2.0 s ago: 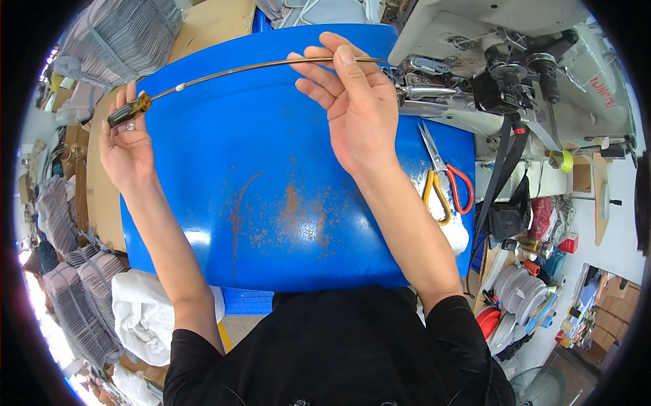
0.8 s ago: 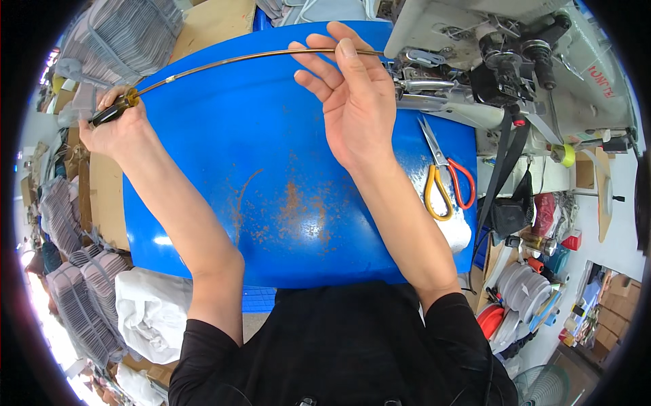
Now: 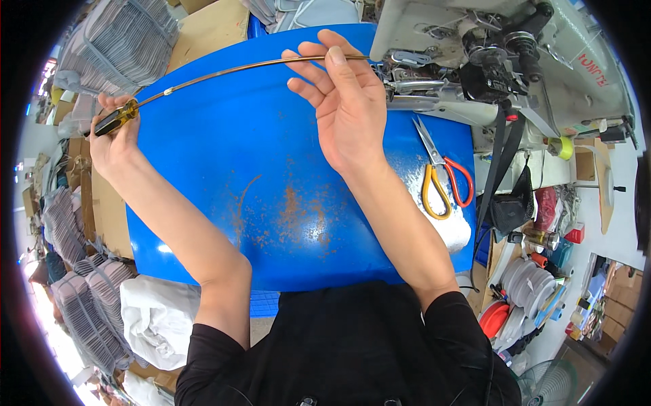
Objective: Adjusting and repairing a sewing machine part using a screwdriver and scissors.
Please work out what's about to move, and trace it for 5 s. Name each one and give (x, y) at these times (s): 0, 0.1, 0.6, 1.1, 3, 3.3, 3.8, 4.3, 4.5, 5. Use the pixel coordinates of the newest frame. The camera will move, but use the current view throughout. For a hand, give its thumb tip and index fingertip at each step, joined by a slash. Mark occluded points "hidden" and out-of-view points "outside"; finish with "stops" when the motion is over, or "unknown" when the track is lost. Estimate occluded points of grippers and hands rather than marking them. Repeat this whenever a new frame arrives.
long screwdriver with black and yellow handle: (198, 80) (197, 80) (201, 82) (207, 83) (178, 117) (243, 221) (261, 213) stops
thin white sewing thread: hidden hidden hidden hidden hidden hidden hidden (394, 86) (397, 99) (379, 98)
left hand: (99, 119)/(102, 111) (98, 120)/(99, 116) (101, 132)/(109, 119) (109, 134)/(116, 119) (64, 213)/(77, 220) (330, 260)/(323, 260) (363, 96)/(362, 67) (389, 104)/(391, 97) (396, 131)/(399, 126) (374, 124)/(378, 119)
right hand: (343, 47)/(321, 38) (343, 48)/(319, 37) (344, 49)/(322, 38) (345, 50)/(326, 37) (342, 112)/(326, 97) (606, 169)/(608, 152) (629, 122)/(621, 113) unknown

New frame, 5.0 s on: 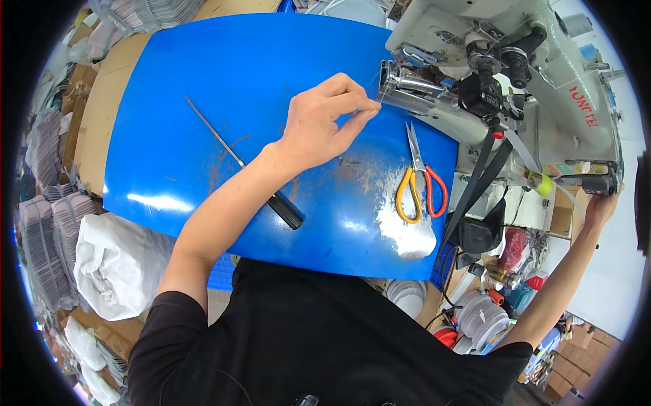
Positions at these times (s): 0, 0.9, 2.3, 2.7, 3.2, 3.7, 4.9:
small metal machine part: (348, 162) (348, 162) (348, 162) (348, 162) (348, 162) (348, 162) (363, 61)
thin white sewing thread: (384, 89) (394, 93) (388, 98) (392, 98) (393, 100) hidden hidden
left hand: (373, 111)/(378, 108) (386, 113)/(390, 110) (377, 120)/(383, 115) (382, 120)/(386, 118) (385, 121)/(385, 120) (342, 106)/(346, 96) (366, 76)/(359, 77)
right hand: (622, 185)/(616, 171) (615, 190)/(611, 175) (618, 189)/(613, 174) (625, 167)/(614, 162) (621, 189)/(614, 174) stops

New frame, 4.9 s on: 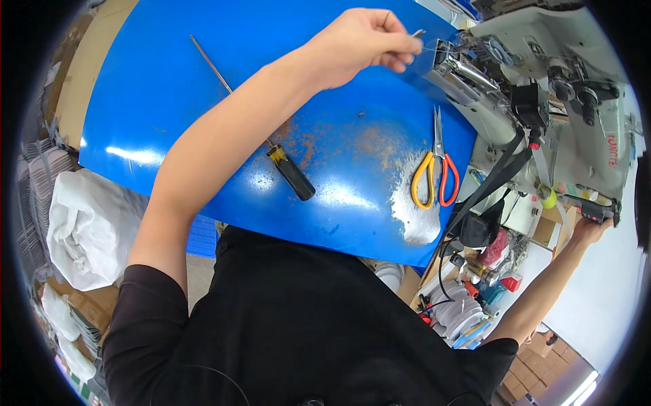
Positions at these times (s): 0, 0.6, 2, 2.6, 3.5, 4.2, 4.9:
small metal machine part: (417, 35) (467, 30) (468, 34) (471, 37) (471, 38) hidden hidden
left hand: (417, 50)/(408, 49) (469, 29)/(472, 27) (464, 40)/(474, 39) (470, 48)/(481, 38) (460, 43)/(474, 35) (460, 42)/(473, 31) (463, 51)/(470, 42)
right hand: (615, 217)/(611, 201) (612, 222)/(610, 207) (615, 218)/(612, 210) (620, 226)/(616, 217) (619, 226)/(616, 217) (618, 218)/(612, 207) (613, 224)/(613, 217)

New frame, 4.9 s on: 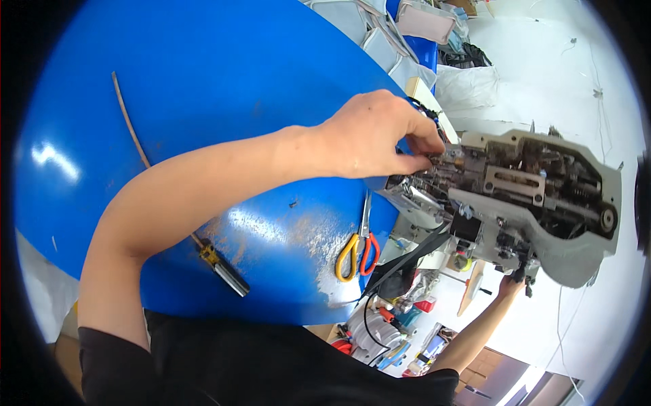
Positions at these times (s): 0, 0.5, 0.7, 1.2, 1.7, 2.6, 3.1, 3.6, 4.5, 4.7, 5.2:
left hand: (422, 162)/(433, 150) (430, 165)/(443, 155) (421, 162)/(442, 148) (306, 163)/(322, 152) (288, 204)/(289, 200) (436, 136)/(436, 139) (438, 143)/(439, 148) (435, 150)/(430, 150) (427, 156)/(430, 153) (429, 152)/(434, 146) (271, 266)/(298, 242)
right hand: (529, 263)/(529, 257) (534, 267)/(536, 261) (535, 267)/(538, 260) (534, 259)/(535, 252) (526, 253)/(526, 246) (530, 258)/(529, 252) (527, 262)/(528, 255) (529, 261)/(527, 254) (530, 262)/(528, 254) (530, 259)/(528, 251) (463, 290)/(474, 285)

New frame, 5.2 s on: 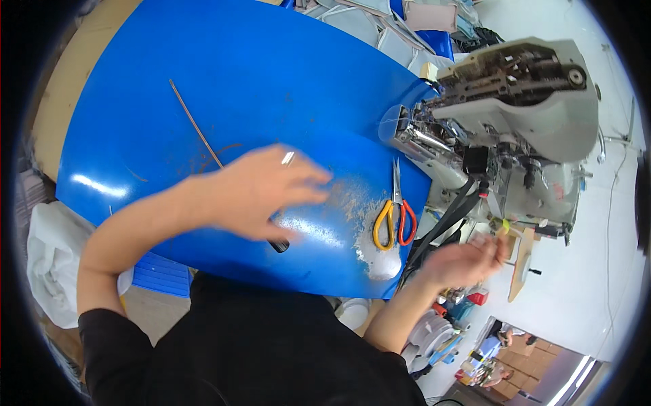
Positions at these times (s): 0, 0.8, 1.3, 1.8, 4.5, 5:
long screwdriver with black and yellow handle: (220, 164) (205, 91) (239, 81) (241, 76) (268, 35) (267, 34)
left hand: (300, 217)/(322, 193) (60, 138)/(72, 93) (100, 91)/(118, 69) (104, 78)/(126, 58) (115, 20)/(131, 8) (113, 19)/(131, 5)
right hand: (494, 243)/(506, 237) (373, 75)/(333, 59) (416, 87)/(385, 69) (420, 91)/(389, 73) (410, 81)/(402, 60) (416, 83)/(405, 64)

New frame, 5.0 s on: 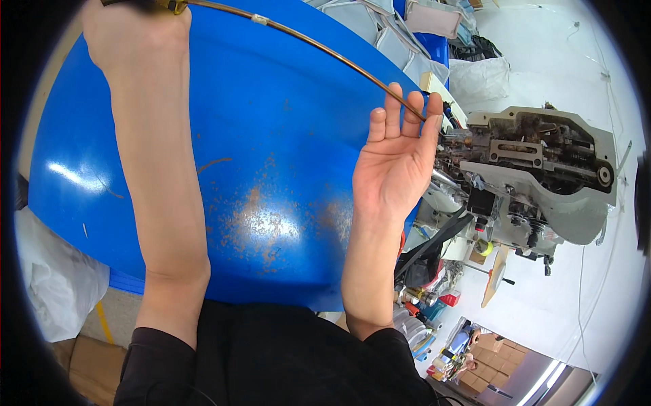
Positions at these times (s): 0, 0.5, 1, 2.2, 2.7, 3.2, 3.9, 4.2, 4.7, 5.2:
long screwdriver with black and yellow handle: (285, 29) (285, 26) (294, 24) (286, 25) (286, 25) (314, 27) (327, 33) (297, 25) (286, 26) (274, 26)
right hand: (448, 123)/(436, 96) (446, 121)/(434, 95) (449, 125)/(433, 96) (442, 119)/(425, 90) (440, 120)/(425, 92) (444, 121)/(428, 94) (444, 124)/(435, 99) (445, 125)/(431, 98) (447, 126)/(435, 98) (444, 119)/(423, 83)

